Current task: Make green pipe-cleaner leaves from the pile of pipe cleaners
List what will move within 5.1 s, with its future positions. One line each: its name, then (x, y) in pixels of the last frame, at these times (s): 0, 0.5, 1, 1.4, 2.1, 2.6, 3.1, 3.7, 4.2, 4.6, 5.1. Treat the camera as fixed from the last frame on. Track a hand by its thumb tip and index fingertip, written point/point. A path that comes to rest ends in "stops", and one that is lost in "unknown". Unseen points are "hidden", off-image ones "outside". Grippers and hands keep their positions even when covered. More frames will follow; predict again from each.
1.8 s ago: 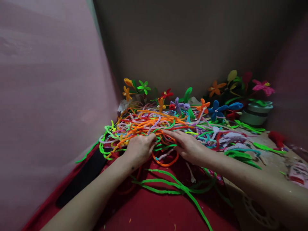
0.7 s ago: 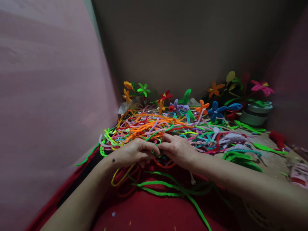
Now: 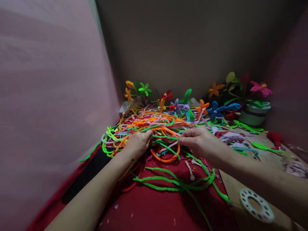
green pipe cleaner: (164, 137) (181, 147) (221, 168) (214, 194) (193, 161) (200, 162) (198, 160) (217, 185) (204, 171) (203, 171) (195, 166)
left hand: (153, 139)/(152, 141) (154, 133)/(156, 132) (221, 178)/(217, 188) (175, 195)/(175, 199) (173, 166)/(175, 170) (178, 168)/(176, 169) (171, 149)/(168, 151) (175, 170)/(182, 189) (153, 149)/(159, 161) (148, 141)/(154, 148) (153, 146)/(159, 136)

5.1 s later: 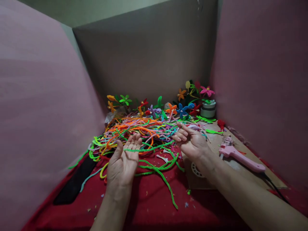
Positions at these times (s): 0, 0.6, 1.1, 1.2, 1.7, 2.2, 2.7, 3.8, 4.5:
green pipe cleaner: (153, 150) (155, 146) (158, 142) (160, 138) (162, 133) (159, 132) (157, 139) (154, 140) (153, 139)
left hand: (124, 142)/(131, 135) (118, 155)/(135, 149) (149, 142)/(151, 141) (150, 138)/(152, 137) (159, 136)/(161, 135) (165, 134)/(166, 134) (159, 134)/(162, 137) (150, 130)/(152, 132) (148, 129)/(148, 126)
right hand: (180, 125)/(183, 125) (183, 124)/(186, 123) (176, 127)/(176, 123) (172, 131)/(172, 126) (166, 136)/(164, 133) (163, 145)/(163, 152) (164, 154)/(167, 159) (160, 151)/(160, 156) (160, 149)/(160, 158)

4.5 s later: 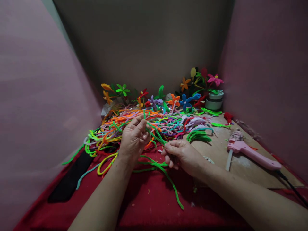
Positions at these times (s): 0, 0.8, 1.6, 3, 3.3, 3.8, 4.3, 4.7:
green pipe cleaner: (155, 133) (159, 137) (160, 137) (161, 134) (162, 133) (159, 139) (166, 130) (164, 136)
left hand: (149, 122)/(150, 118) (163, 134)/(157, 141) (161, 132)/(157, 136) (146, 124)/(145, 122) (162, 136)/(161, 134) (159, 131)/(158, 132) (161, 128)/(164, 135) (167, 135)/(161, 139)
right hand: (163, 145)/(164, 155) (167, 148)/(171, 152) (167, 151)/(171, 157) (167, 149)/(172, 154) (168, 147)/(172, 151) (166, 150)/(170, 153) (170, 143)/(172, 147) (170, 143)/(168, 146)

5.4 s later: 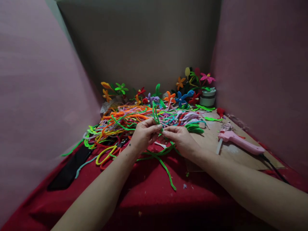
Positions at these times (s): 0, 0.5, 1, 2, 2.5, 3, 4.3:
green pipe cleaner: (157, 121) (157, 120) (158, 120) (161, 123) (164, 123) (159, 121) (163, 121)
left hand: (162, 126)/(158, 129) (162, 127)/(160, 129) (164, 127)/(162, 129) (161, 130)/(163, 131) (158, 131)/(161, 135) (158, 131)/(153, 135) (163, 119)/(159, 126)
right hand: (162, 133)/(160, 136) (162, 131)/(162, 136) (164, 132)/(163, 136) (164, 133)/(166, 137) (164, 136)/(167, 139) (163, 132)/(161, 137) (165, 126)/(166, 131)

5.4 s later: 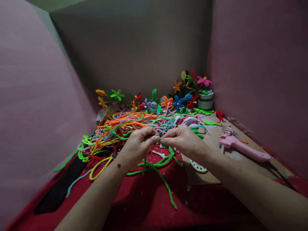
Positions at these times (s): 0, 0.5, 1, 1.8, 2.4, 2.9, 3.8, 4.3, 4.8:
green pipe cleaner: (159, 139) (161, 137) (160, 139) (163, 151) (164, 143) (171, 135) (164, 134) stops
left hand: (160, 138)/(158, 143) (162, 136)/(156, 141) (160, 133)/(157, 136) (162, 136)/(158, 143) (161, 132)/(160, 132) (166, 150)/(176, 147) (162, 141)/(163, 144) (162, 141)/(160, 145) (161, 144)/(161, 149)
right hand: (161, 142)/(163, 149) (160, 140)/(160, 148) (158, 144)/(161, 150) (160, 145)/(166, 149) (162, 140)/(165, 143) (168, 133)/(170, 133) (166, 139)/(168, 141) (167, 139)/(169, 144) (166, 141)/(168, 147)

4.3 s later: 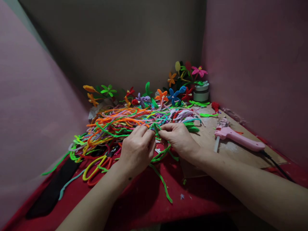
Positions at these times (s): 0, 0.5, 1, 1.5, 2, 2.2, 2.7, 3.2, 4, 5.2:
left hand: (155, 137)/(154, 141) (154, 140)/(154, 145) (154, 132)/(151, 129) (158, 137)/(152, 142) (159, 138)/(157, 134) (160, 140)/(159, 128) (162, 147)/(160, 134) (162, 149)/(163, 139) (160, 133)/(158, 137) (159, 137)/(157, 141)
right hand: (161, 134)/(162, 140) (159, 137)/(162, 142) (158, 131)/(162, 132) (156, 133)/(158, 137) (156, 131)/(161, 136) (157, 132)/(160, 134) (156, 136)/(160, 138) (159, 137)/(161, 140) (159, 131)/(165, 137) (157, 133)/(163, 139)

